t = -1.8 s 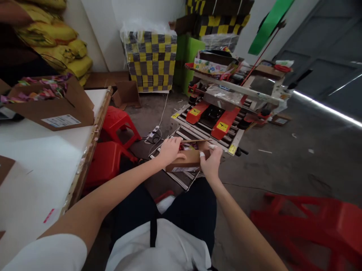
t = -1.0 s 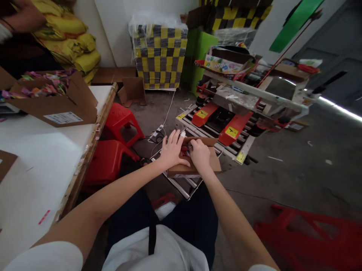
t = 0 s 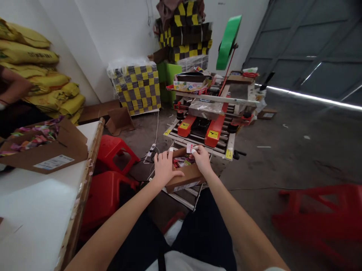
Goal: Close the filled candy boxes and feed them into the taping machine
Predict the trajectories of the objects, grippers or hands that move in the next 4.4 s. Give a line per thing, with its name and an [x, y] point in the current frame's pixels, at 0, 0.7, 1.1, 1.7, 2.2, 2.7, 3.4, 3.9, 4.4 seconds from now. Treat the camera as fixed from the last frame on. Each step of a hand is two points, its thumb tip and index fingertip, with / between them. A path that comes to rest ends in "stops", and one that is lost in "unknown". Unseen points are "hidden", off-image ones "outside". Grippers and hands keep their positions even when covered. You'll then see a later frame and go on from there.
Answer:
cardboard candy box: [184, 170] [185, 165] [189, 162] [195, 136] [196, 127] hidden hidden hidden hidden
cardboard candy box: [48, 147] [48, 147] [48, 147] [48, 147] [53, 146] [45, 177] [65, 230] [139, 186] [188, 173]
left hand: [183, 172]/[171, 150] [187, 171]/[184, 153] [191, 165]/[190, 154] [172, 167]/[173, 162] [59, 150]/[53, 144] [15, 177]/[11, 178] outside [110, 186]/[126, 186] [167, 169]/[160, 147]
right hand: [194, 149]/[194, 149] [192, 161]/[199, 149] [191, 161]/[192, 150] [189, 146]/[193, 133] [180, 180]/[180, 172] [176, 185]/[175, 180] [87, 230]/[83, 212] [157, 192]/[164, 167] [203, 175]/[204, 157]

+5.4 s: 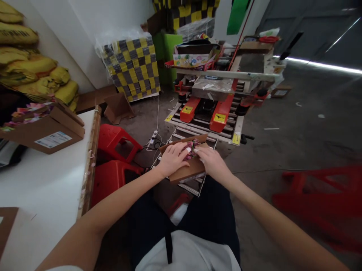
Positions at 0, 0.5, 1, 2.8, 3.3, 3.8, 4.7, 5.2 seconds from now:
cardboard candy box: [186, 160] [186, 159] [193, 165] [200, 122] [199, 111] hidden hidden hidden
cardboard candy box: [46, 126] [46, 126] [46, 126] [46, 126] [45, 127] [49, 136] [36, 234] [120, 193]
left hand: [189, 165]/[190, 151] [187, 158]/[185, 158] [190, 163]/[186, 148] [162, 159]/[160, 151] [58, 130]/[44, 122] [41, 135]/[41, 136] unknown
right hand: [202, 158]/[194, 152] [197, 156]/[193, 158] [196, 157]/[196, 150] [193, 130]/[197, 119] [190, 166]/[185, 160] [187, 174]/[183, 170] [92, 221]/[87, 187] [149, 204]/[158, 171]

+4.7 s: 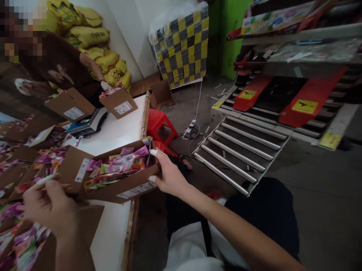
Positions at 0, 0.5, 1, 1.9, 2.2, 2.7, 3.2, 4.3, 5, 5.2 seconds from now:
cardboard candy box: [120, 175] [175, 164] [260, 157] [251, 155] [252, 156] [258, 153] [256, 153] [252, 155] [261, 150] [266, 146]
right hand: [151, 179]/[149, 152] [200, 182]/[213, 153] [294, 177]/[321, 155] [265, 169]/[266, 164] [263, 156]/[270, 152] [276, 164]/[258, 156] [278, 151]/[271, 142] [258, 144]/[254, 141] [266, 147]/[259, 139] [258, 153]/[257, 135]

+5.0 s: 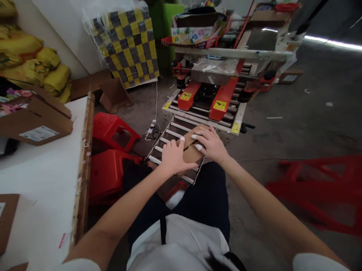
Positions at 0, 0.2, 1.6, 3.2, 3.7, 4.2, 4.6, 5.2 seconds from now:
cardboard candy box: [34, 118] [34, 118] [30, 129] [146, 156] [188, 146] [185, 152] [185, 154] [187, 156]
left hand: [196, 166]/[182, 139] [193, 160]/[181, 140] [13, 124]/[14, 132] unknown
right hand: [195, 144]/[192, 138] [190, 150]/[189, 135] unknown

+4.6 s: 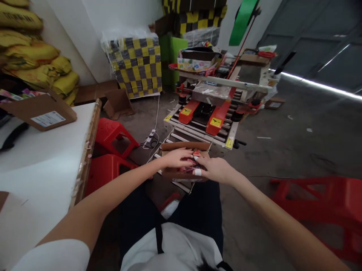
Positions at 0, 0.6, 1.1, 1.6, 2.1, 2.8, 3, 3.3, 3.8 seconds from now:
cardboard candy box: [186, 160] [187, 161] [189, 159] [188, 158] [189, 158] [186, 163] [189, 161] [194, 159] [191, 153]
left hand: [192, 164]/[197, 157] [184, 168]/[180, 164] [186, 161]/[181, 158] [188, 158]/[185, 157] [188, 156]/[185, 157] [188, 161]/[183, 157] [189, 162]/[183, 160] [189, 176]/[188, 147] [194, 179]/[183, 151]
right hand: [193, 170]/[194, 160] [199, 164]/[200, 157] [202, 163]/[204, 159] [198, 158]/[194, 154] [194, 155]/[194, 151] [196, 161]/[196, 164] [195, 164]/[195, 164] [197, 157]/[197, 156] [184, 157]/[184, 145]

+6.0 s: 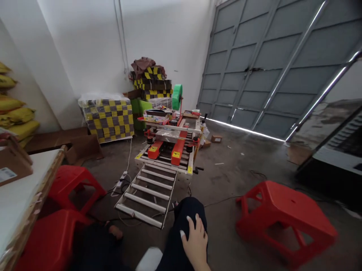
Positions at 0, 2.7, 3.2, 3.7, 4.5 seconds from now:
cardboard candy box: [12, 162] outside outside outside outside

